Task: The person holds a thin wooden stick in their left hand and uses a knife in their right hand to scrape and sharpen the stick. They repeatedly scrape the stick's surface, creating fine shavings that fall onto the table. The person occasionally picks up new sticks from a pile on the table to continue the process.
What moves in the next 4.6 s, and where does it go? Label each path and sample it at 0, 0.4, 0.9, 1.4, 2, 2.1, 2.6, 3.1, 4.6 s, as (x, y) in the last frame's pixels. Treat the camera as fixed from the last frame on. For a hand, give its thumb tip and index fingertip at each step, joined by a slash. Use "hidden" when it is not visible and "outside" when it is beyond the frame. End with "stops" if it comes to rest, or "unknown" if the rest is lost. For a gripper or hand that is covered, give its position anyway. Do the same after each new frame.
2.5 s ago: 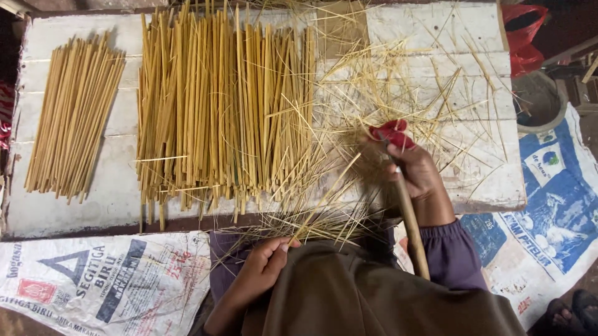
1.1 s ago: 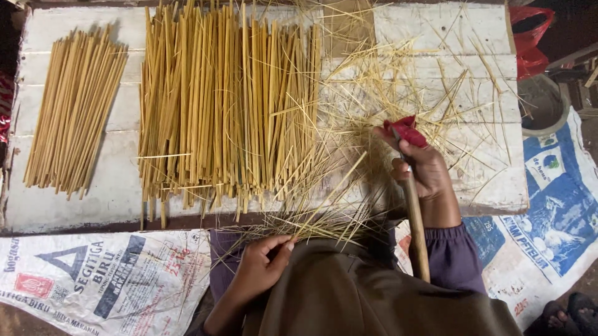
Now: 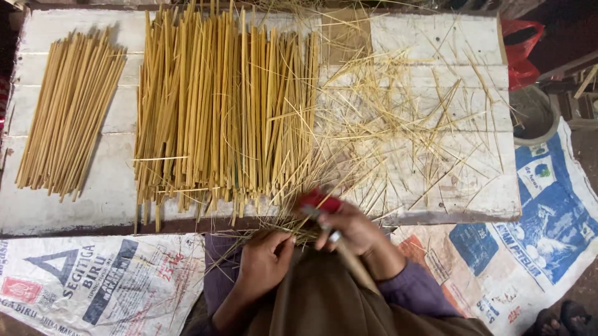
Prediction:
wooden-handled knife: (345, 253) (367, 239) (352, 250) (333, 258) (361, 244) (384, 229) (376, 235) (341, 259) (397, 248)
thin bamboo stick: (320, 207) (318, 206) (324, 205) (321, 206) (322, 204) (327, 203) (321, 207) (304, 228) (254, 189)
left hand: (290, 240)/(292, 238) (278, 247)/(278, 244) (290, 239)/(288, 241) (290, 237)/(291, 238) (287, 236)/(281, 244) (280, 243)/(273, 254) (272, 242)/(271, 244) (294, 241)/(296, 236) (269, 196)/(279, 193)
right hand: (321, 218)/(304, 201) (345, 198)/(328, 181) (327, 213)/(314, 195) (305, 230)/(293, 222) (335, 202)/(323, 178) (362, 185)/(346, 171) (354, 193)/(346, 182) (314, 227)/(300, 215) (387, 198)/(376, 184)

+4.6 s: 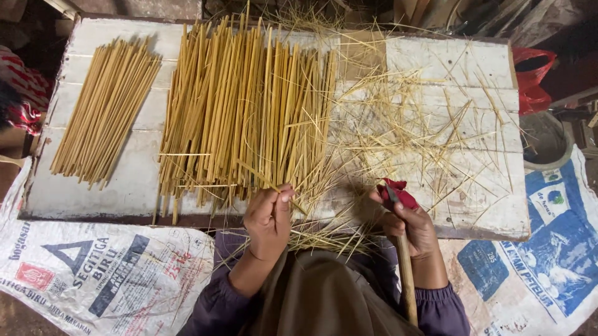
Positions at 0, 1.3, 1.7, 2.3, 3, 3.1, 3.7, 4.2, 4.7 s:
wooden-handled knife: (404, 254) (396, 232) (376, 233) (366, 245) (392, 228) (365, 247) (355, 251) (376, 235) (389, 228)
thin bamboo stick: (270, 185) (330, 216) (326, 209) (323, 208) (327, 213) (325, 208) (321, 211) (326, 216) (327, 213)
left hand: (284, 193)/(293, 191) (294, 250)/(296, 250) (293, 243)/(296, 241) (293, 243)/(297, 236) (295, 250)/(299, 245) (295, 248)/(300, 231) (288, 248)/(296, 232) (292, 254)/(300, 243) (290, 247)/(291, 245)
right hand: (396, 205)/(385, 191) (385, 177)/(377, 162) (354, 194)/(342, 178) (344, 197)/(329, 181) (376, 175)/(362, 159) (344, 205)/(329, 184) (328, 211)/(314, 196) (356, 194)/(344, 182) (372, 178)/(359, 166)

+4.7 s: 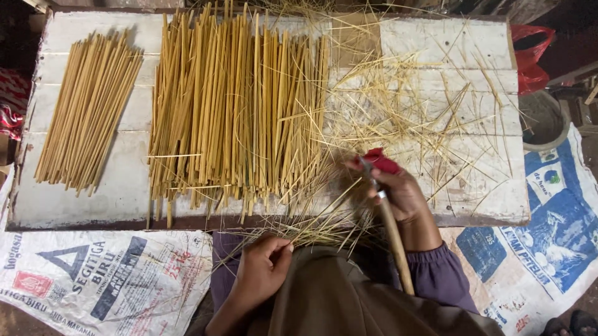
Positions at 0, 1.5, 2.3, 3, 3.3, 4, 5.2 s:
wooden-handled knife: (391, 224) (341, 256) (386, 246) (357, 250) (406, 217) (399, 220) (273, 216)
thin bamboo stick: (326, 211) (304, 224) (248, 229) (328, 199) (329, 209) (314, 214) (116, 116)
left hand: (290, 248)/(291, 245) (292, 238)/(296, 232) (262, 219)/(259, 212) (291, 243)/(295, 242) (271, 258)/(275, 255) (251, 263)/(254, 267) (105, 157)/(54, 142)
right hand: (372, 174)/(357, 160) (315, 228)/(300, 200) (404, 174)/(346, 178) (330, 211)/(314, 194) (393, 165)/(377, 156) (383, 172)/(371, 161) (237, 180)/(221, 172)

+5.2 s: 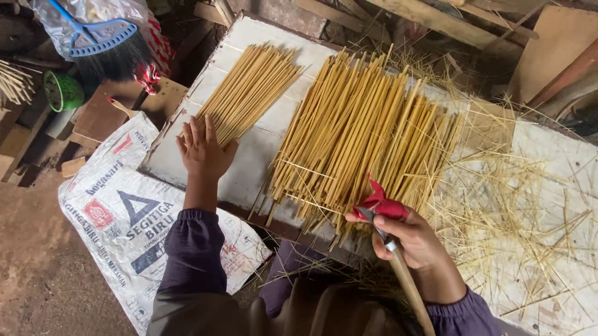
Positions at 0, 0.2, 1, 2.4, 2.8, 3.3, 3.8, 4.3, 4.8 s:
wooden-handled knife: (400, 268) (403, 276) (486, 328) outside (496, 325) (475, 315) (462, 325) (436, 332) (429, 334)
thin bamboo stick: hidden hidden hidden (452, 266) (443, 267) (431, 267) (426, 261) (425, 264) (433, 266)
left hand: (236, 142)/(207, 116) (236, 138)/(208, 116) (388, 190)/(376, 171) (401, 292)/(403, 282) (392, 296)/(393, 288) (387, 296)/(389, 288) (382, 293)/(384, 282) (383, 293)/(391, 294) (390, 299)/(390, 288)
right hand: (374, 219)/(358, 204) (382, 232)/(367, 222) (494, 285)/(487, 278) (422, 288)/(411, 282) (493, 269)/(484, 236) (463, 267)/(463, 249) (451, 276)/(437, 241) (419, 294)/(400, 270) (413, 297)/(394, 273)

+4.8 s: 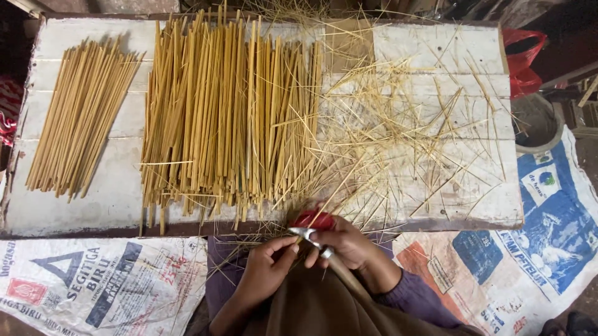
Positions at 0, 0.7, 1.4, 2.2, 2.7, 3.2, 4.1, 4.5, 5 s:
wooden-handled knife: (336, 264) (393, 224) (410, 217) (337, 257) (336, 258) (341, 253) (350, 248) (342, 265) (368, 241)
thin bamboo stick: (329, 201) (327, 211) (330, 209) (321, 206) (317, 210) (317, 207) (321, 214) (321, 218) (323, 221)
left hand: (297, 249)/(299, 238) (289, 252)/(291, 248) (284, 250)/(286, 248) (291, 239)/(290, 242) (291, 238)/(289, 236) (289, 231)/(284, 236) (296, 240)/(296, 230) (302, 238)/(309, 236) (304, 246)/(306, 246)
right hand: (311, 238)/(296, 223) (375, 178)/(359, 160) (402, 165)/(392, 151) (310, 232)/(307, 232) (312, 235)/(307, 233) (316, 222)/(301, 202) (328, 220)/(320, 212) (314, 238)/(308, 228) (350, 206)/(337, 189)

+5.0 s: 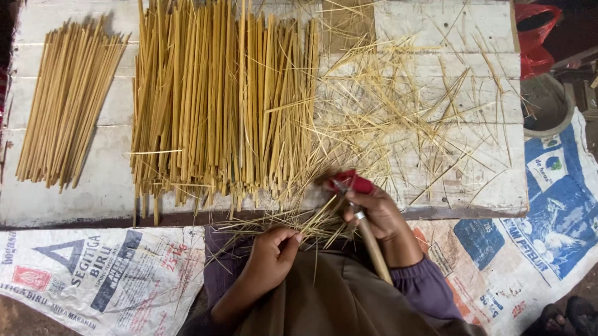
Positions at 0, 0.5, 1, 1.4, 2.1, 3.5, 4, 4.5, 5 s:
wooden-handled knife: (366, 232) (401, 228) (364, 239) (368, 233) (363, 239) (371, 228) (374, 227) (381, 222) (339, 255)
thin bamboo stick: (320, 212) (257, 179) (284, 211) (321, 199) (329, 200) (325, 207) (323, 208) (329, 207) (316, 213)
left hand: (300, 237)/(303, 237) (263, 202)/(276, 189) (296, 206)/(294, 202) (300, 231)/(294, 209) (297, 236)/(304, 224) (293, 245)/(301, 232) (292, 244)/(300, 233) (291, 246)/(302, 241) (291, 246)/(304, 237)
right hand: (348, 197)/(335, 179) (402, 173)/(381, 158) (348, 188)/(338, 188) (347, 189)/(339, 195) (342, 203)/(326, 181) (353, 185)/(340, 172) (354, 184)/(338, 164) (363, 177)/(349, 160) (317, 228)/(302, 203)

